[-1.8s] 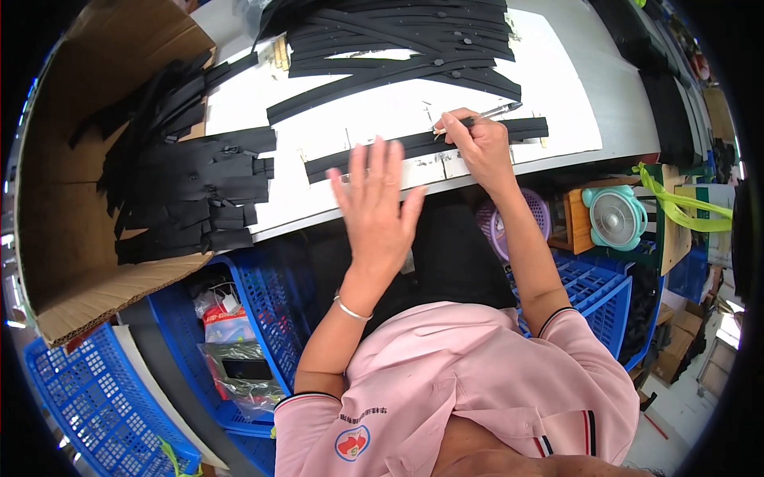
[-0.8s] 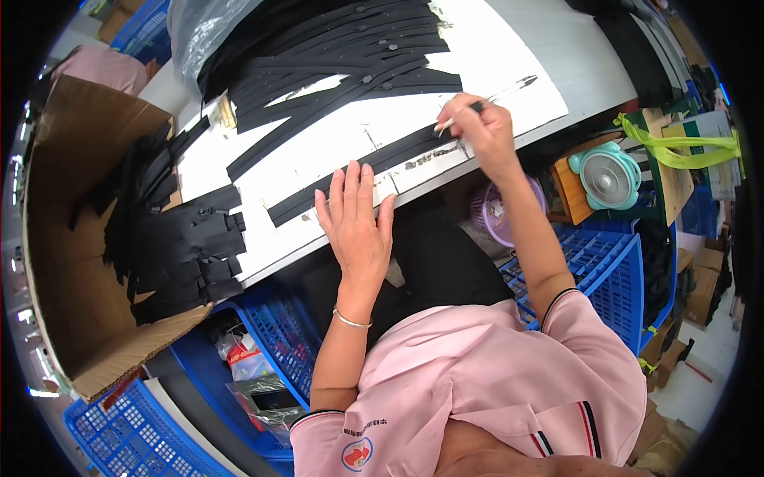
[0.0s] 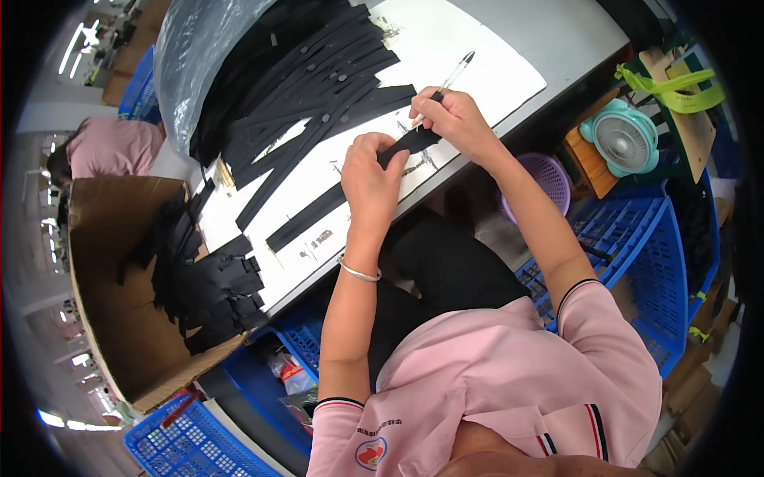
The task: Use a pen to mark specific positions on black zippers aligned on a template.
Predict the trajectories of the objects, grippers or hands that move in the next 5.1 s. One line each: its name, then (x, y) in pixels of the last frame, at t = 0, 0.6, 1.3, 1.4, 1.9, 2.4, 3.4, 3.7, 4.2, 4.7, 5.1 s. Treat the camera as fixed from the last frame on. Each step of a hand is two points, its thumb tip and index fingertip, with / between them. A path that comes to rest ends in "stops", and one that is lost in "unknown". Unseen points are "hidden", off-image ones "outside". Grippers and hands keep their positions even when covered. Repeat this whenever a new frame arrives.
pen: (443, 89) (437, 95) (430, 106) (430, 107) (430, 113) (473, 96) (442, 115) (429, 189) (470, 175) (480, 162) (384, 188)
black zipper: (353, 185) (356, 188) (353, 195) (354, 195) (355, 193) (349, 170) (330, 160) (335, 153) stops
black zipper: hidden hidden hidden hidden hidden hidden (227, 288) (306, 240) (361, 188) (365, 182) (353, 189)
left hand: (405, 159)/(391, 147) (407, 153)/(391, 134) (409, 155)/(406, 148) (409, 155)/(406, 148) (408, 154)/(404, 147) (394, 165)/(372, 141) (289, 238)/(286, 238) (370, 202)/(365, 186) (355, 235)/(329, 212) (335, 255)/(297, 240) (337, 251)/(297, 237)
right hand: (415, 102)/(412, 119) (413, 107)/(412, 123) (411, 120)/(415, 128) (412, 119)/(418, 128) (415, 129)/(421, 137) (447, 106)/(442, 115) (411, 111)/(398, 96) (401, 166)/(393, 148) (452, 150)/(445, 123) (462, 137)/(456, 117) (349, 195)/(341, 185)

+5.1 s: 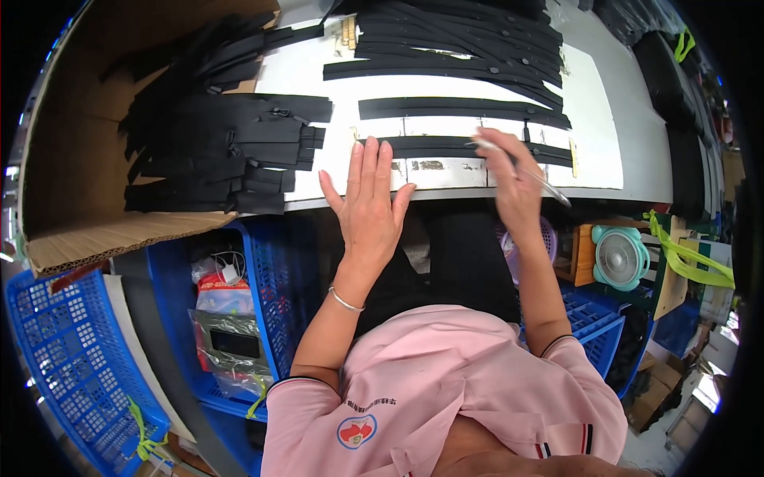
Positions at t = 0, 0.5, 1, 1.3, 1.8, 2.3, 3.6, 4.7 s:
pen: (523, 171) (456, 133) (452, 135) (442, 138) (527, 136) (514, 136) (584, 147) (570, 146)
right hand: (487, 151)/(482, 137) (418, 134)/(417, 131) (417, 139)/(414, 148) (413, 144)/(413, 153) (498, 127)/(491, 131) (489, 130)/(490, 137) (559, 135)/(548, 141) (548, 141)/(542, 152)

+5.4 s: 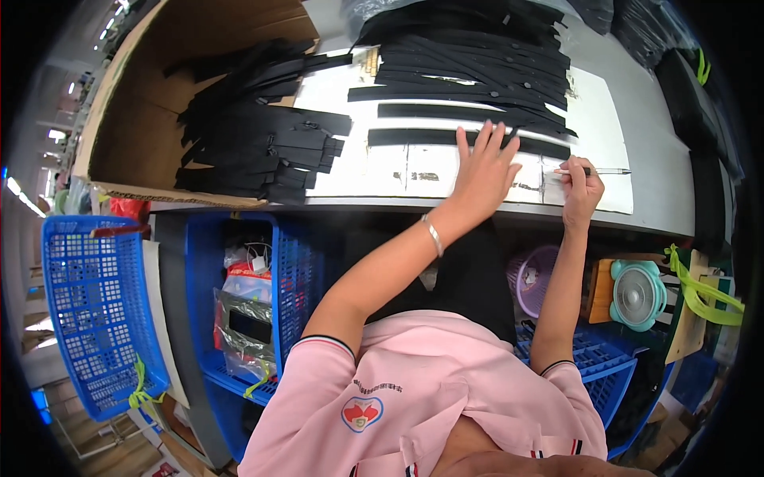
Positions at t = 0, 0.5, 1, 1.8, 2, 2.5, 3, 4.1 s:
pen: (592, 172) (592, 170) (591, 172) (564, 222) (570, 219) (556, 198) (452, 146) (497, 154)
black zipper: hidden (284, 115) (296, 118) (471, 159) (468, 161) stops
left hand: (516, 166)/(514, 140) (343, 150)/(351, 128) (364, 134)/(369, 125) (457, 180)/(461, 162) (427, 186)/(421, 161) (411, 189)/(398, 160) stops
right hand: (572, 159)/(565, 160) (572, 158)/(565, 158) (571, 153)/(564, 149) (556, 198)/(565, 181) (561, 197)/(568, 181) (530, 173)/(524, 164) (419, 146)/(420, 148) (467, 149)/(460, 155)

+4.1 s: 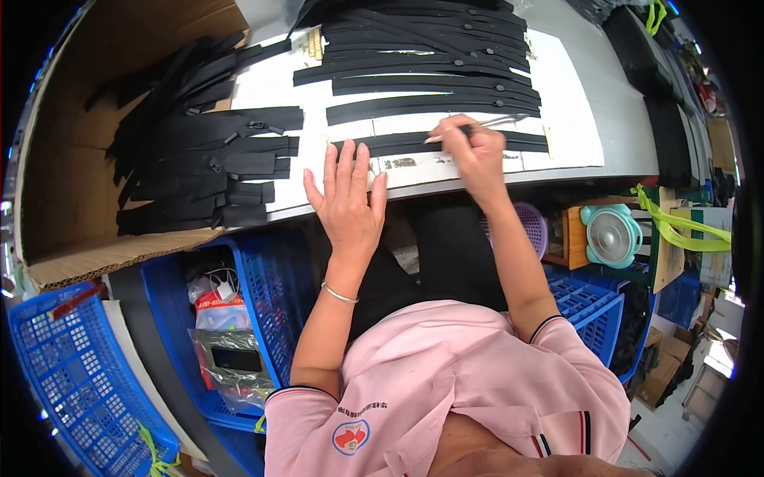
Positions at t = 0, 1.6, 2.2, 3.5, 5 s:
pen: (475, 128) (558, 128) (540, 127) (562, 142) (547, 119)
black zipper: (439, 141) (446, 140) (448, 141) (437, 100) (432, 90)
left hand: (382, 176)/(366, 149) (440, 174)/(436, 149) (506, 146)/(506, 137) (487, 125)/(480, 96) (281, 113)/(279, 114)
right hand: (441, 126)/(434, 133) (534, 120)/(522, 128) (522, 118)/(515, 126) (542, 129)/(531, 133) (535, 114)/(529, 113)

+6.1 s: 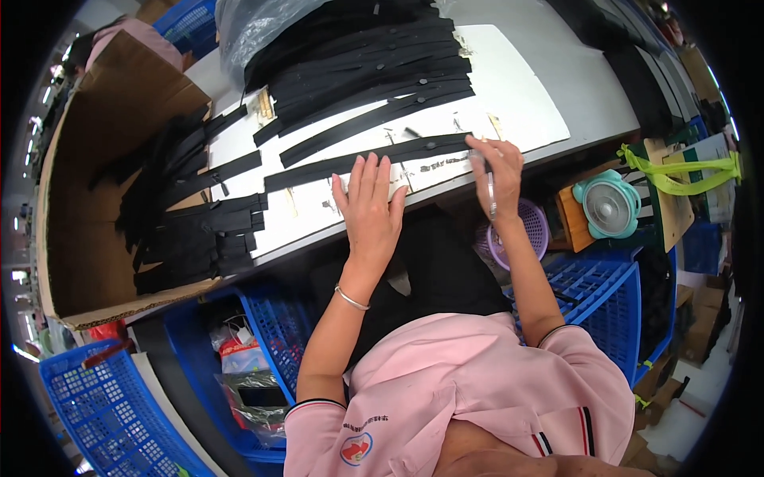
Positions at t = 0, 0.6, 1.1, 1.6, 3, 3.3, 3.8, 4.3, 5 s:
pen: (489, 181) (516, 169) (516, 166) (376, 147) (380, 157) (439, 128) (426, 134) (417, 139) (497, 119)
black zipper: (368, 160) (394, 161) stops
left hand: (401, 189)/(385, 162) (391, 204)/(363, 173) (357, 220)/(322, 194) unknown
right hand: (473, 158)/(472, 141) (502, 148)/(499, 132) (502, 142)/(498, 127) (342, 157)/(339, 165) (354, 169)/(357, 180) (409, 131)/(408, 145) (400, 138)/(402, 148) (399, 148)/(409, 162) (472, 116)/(466, 129)

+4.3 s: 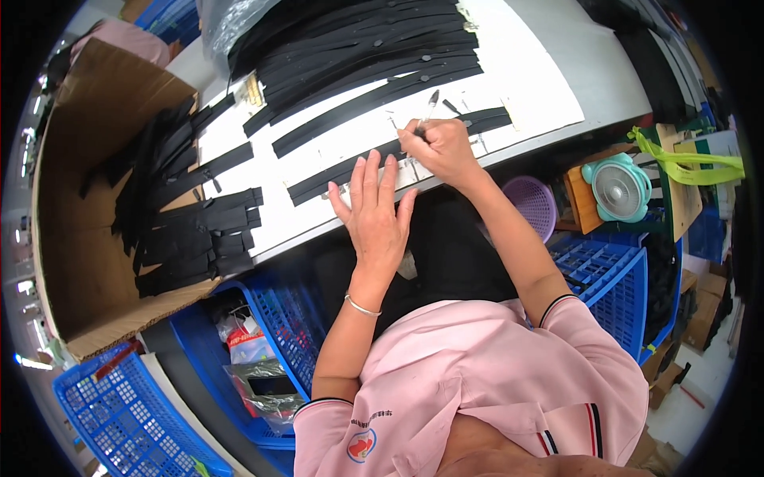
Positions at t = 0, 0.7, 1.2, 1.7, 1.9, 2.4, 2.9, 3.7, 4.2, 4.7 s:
pen: (421, 122) (508, 99) (492, 104) (496, 107) (491, 107) (532, 109) (529, 105) (460, 176) (517, 157) (498, 145)
black zipper: (395, 151) (395, 151) (390, 153) (391, 153) (388, 154) (382, 115) (372, 95) stops
black zipper: (195, 178) (195, 178) (195, 178) (195, 178) (195, 178) (195, 178) (186, 183) (328, 173) (392, 151) (383, 155)
left hand: (414, 194)/(394, 161) (433, 164)/(427, 141) (462, 134)/(461, 122) (463, 133)/(461, 123) (461, 133)/(458, 122) (431, 127)/(416, 101) (246, 163)/(244, 137) (424, 167)/(413, 141) (365, 203)/(327, 177) (356, 202)/(317, 178)
right hand: (402, 132)/(414, 145) (481, 96)/(474, 109) (469, 101)/(470, 115) (472, 110)/(473, 122) (469, 111)/(469, 118) (506, 100)/(496, 110) (503, 96)/(493, 105) (450, 144)/(444, 124) (501, 138)/(501, 115) (468, 125)/(460, 108)

